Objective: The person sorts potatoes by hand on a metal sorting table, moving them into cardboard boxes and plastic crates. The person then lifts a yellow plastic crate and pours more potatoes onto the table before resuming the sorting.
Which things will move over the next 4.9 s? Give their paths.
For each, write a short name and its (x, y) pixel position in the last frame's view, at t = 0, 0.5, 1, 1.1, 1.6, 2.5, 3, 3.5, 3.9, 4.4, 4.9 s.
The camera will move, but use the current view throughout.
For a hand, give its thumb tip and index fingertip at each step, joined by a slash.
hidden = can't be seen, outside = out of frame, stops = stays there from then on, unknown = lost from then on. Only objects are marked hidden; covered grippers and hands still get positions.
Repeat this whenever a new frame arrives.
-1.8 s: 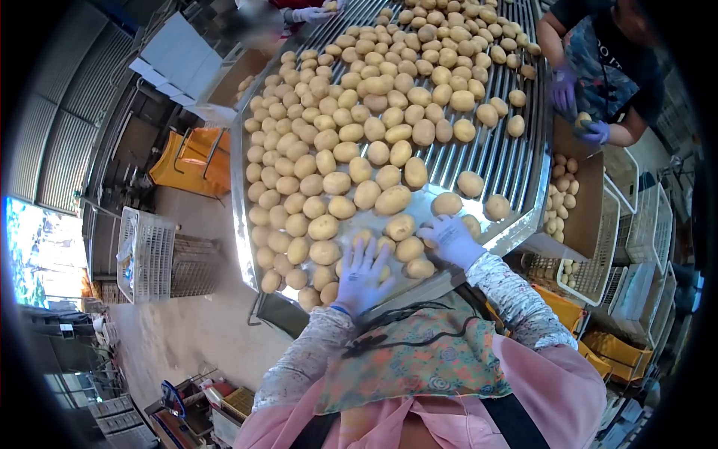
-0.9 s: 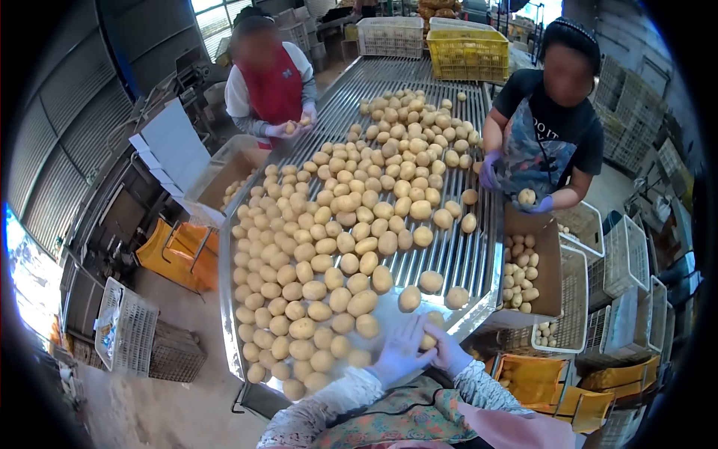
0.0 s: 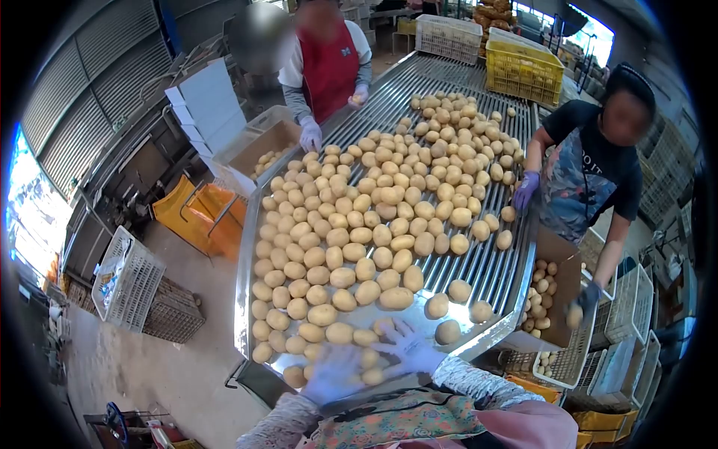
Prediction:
yellow potato: hidden hidden hidden hidden hidden (408, 283) (413, 273) (541, 294) hidden hidden hidden
left hand: (365, 382)/(361, 353) (329, 308)/(304, 287) (343, 377)/(334, 352) (316, 377)/(303, 353) (338, 344)/(333, 317) (314, 336)/(296, 314) (351, 320)/(327, 298) (349, 346)/(340, 319) (376, 371)/(377, 344) (345, 358)/(332, 330) (378, 303)/(353, 282)
right hand: (387, 363)/(376, 339) (392, 244)/(397, 222) (384, 346)/(372, 321) (387, 367)/(374, 345) (372, 373)/(364, 363) (377, 357)/(371, 343) (409, 286)/(404, 266) (525, 294)/(542, 279) (437, 348)/(439, 311) (394, 364)/(381, 346) (447, 256)/(456, 238)

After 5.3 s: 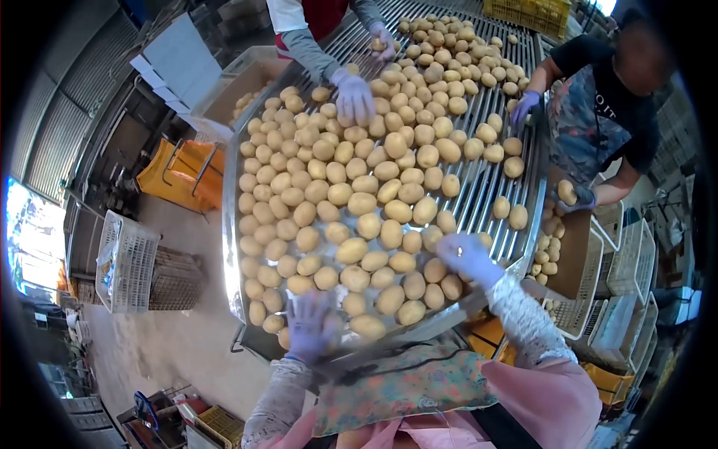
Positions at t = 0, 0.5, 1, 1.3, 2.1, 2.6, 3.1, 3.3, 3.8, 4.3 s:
yellow potato: (447, 221) (452, 194) (547, 231) hidden hidden hidden hidden hidden hidden hidden
yellow potato: hidden hidden hidden hidden (453, 296) (523, 305) hidden hidden hidden hidden
yellow potato: hidden hidden hidden hidden hidden (468, 252) (452, 231) (551, 218) hidden hidden
left hand: (345, 322)/(333, 293) (347, 320)/(335, 291) (365, 291)/(355, 263) (327, 331)/(313, 308) (442, 295)/(433, 264) (343, 310)/(331, 284) (349, 319)/(338, 291) (341, 299)/(319, 275) (394, 333)/(395, 303) (395, 304)/(376, 277)
right hand: (437, 253)/(435, 225) (449, 207)/(454, 181) (536, 236)/(555, 219) (415, 296)/(410, 271) (470, 301)/(457, 286) (519, 308)/(522, 294) (451, 243)/(451, 221) (539, 226)/(555, 206) (441, 264)/(442, 242) (499, 237)/(509, 211)

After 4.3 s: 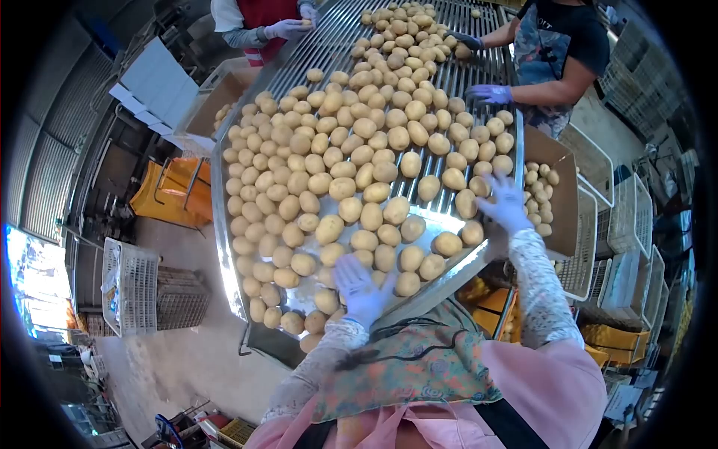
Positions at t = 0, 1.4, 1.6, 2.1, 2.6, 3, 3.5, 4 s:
yellow potato: (429, 187) (429, 187) (437, 187) (531, 218) hidden hidden hidden hidden
yellow potato: hidden hidden hidden hidden (458, 242) (458, 242) (455, 216) hidden
left hand: (387, 279)/(363, 255) (355, 275)/(327, 255) (362, 292)/(342, 266) (346, 271)/(324, 251) (325, 321)/(306, 298) (348, 304)/(331, 275) (370, 305)/(363, 279) (387, 238)/(377, 215)
right hand: (480, 201)/(487, 174) (470, 196)/(465, 173) (432, 199)/(428, 180) (526, 222)/(539, 200) (402, 285)/(390, 256) (413, 265)/(405, 249) (449, 225)/(450, 211) (423, 268)/(418, 257)

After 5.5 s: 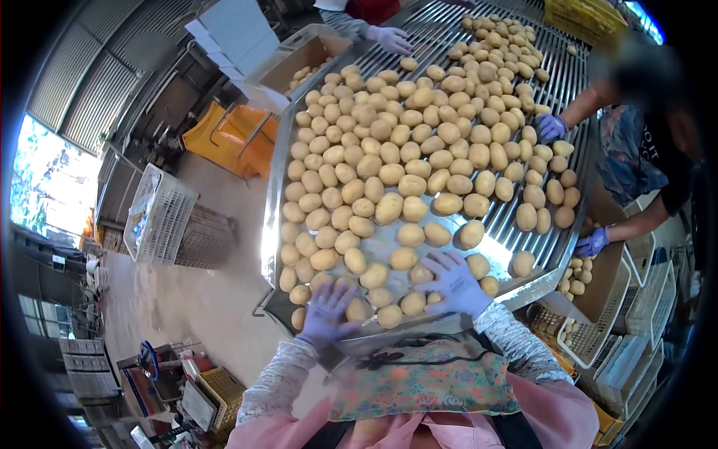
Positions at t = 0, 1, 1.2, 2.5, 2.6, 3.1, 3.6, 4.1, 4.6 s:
large yellow potato: hidden hidden hidden (474, 267) (495, 282) hidden hidden hidden hidden
left hand: (359, 319)/(356, 290) (400, 284)/(398, 254) (423, 223)/(425, 199) (473, 275)/(473, 243) (477, 291)/(479, 258) (380, 281)/(371, 252) (335, 301)/(320, 276) (365, 244)/(340, 221) (370, 321)/(368, 289)
right hand: (428, 306)/(423, 285) (463, 292)/(463, 261) (456, 298)/(456, 271) (477, 271)/(467, 250) (502, 287)/(492, 264) (543, 267)/(559, 246) (391, 320)/(375, 295) (498, 239)/(506, 220) (443, 301)/(442, 271)

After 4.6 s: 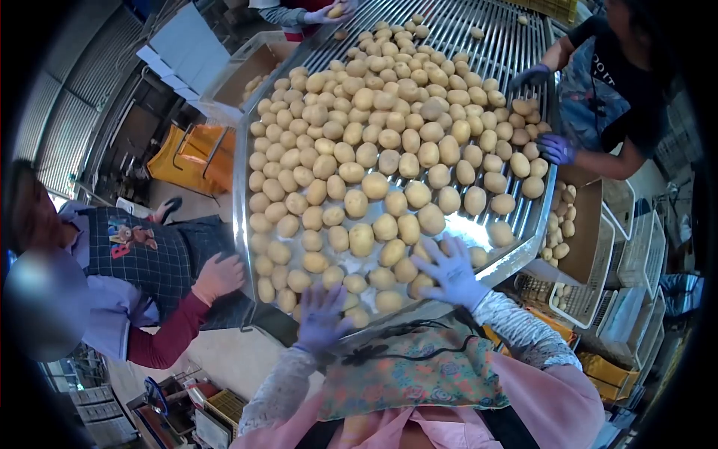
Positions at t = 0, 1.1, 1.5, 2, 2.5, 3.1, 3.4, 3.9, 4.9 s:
yellow potato: hidden (468, 171) (467, 167) (477, 216) hidden hidden hidden hidden hidden
yellow potato: hidden hidden hidden hidden (471, 199) (439, 197) (469, 226) (562, 260) hidden
left hand: (352, 318)/(343, 287) (334, 285)/(314, 259) (401, 290)/(391, 256) (340, 279)/(325, 250) (400, 280)/(391, 250) (382, 288)/(360, 260) (369, 282)/(356, 250) (398, 284)/(392, 254) (320, 305)/(305, 283)
right hand: (421, 287)/(413, 257) (547, 199)/(569, 183) (458, 181)/(468, 161) (482, 226)/(481, 219) (490, 231)/(495, 201) (434, 208)/(433, 187) (466, 224)/(462, 213) (551, 257)/(558, 248) (371, 310)/(349, 289)

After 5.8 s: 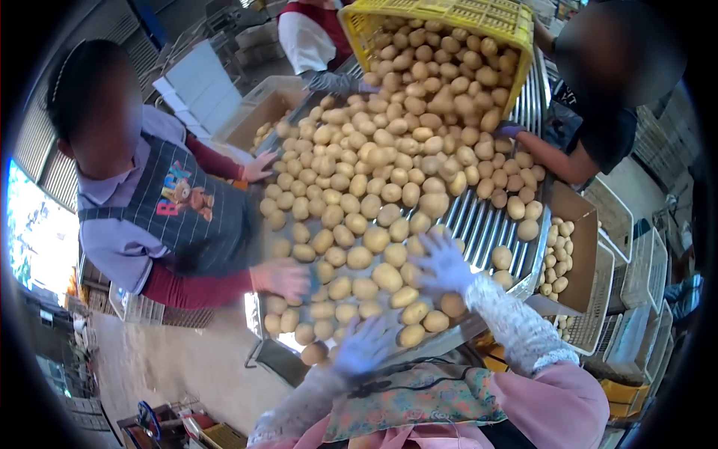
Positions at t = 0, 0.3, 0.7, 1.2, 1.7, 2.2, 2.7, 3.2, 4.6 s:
left hand: (389, 349)/(392, 324) (367, 358)/(358, 328) (366, 357)/(355, 329) (365, 355)/(355, 328) (365, 354)/(353, 327) (365, 354)/(354, 329) (365, 353)/(353, 328) (365, 353)/(354, 328) (385, 340)/(377, 317)
right hand: (418, 281)/(412, 253) (463, 319)/(461, 296) (474, 306)/(475, 293) stops

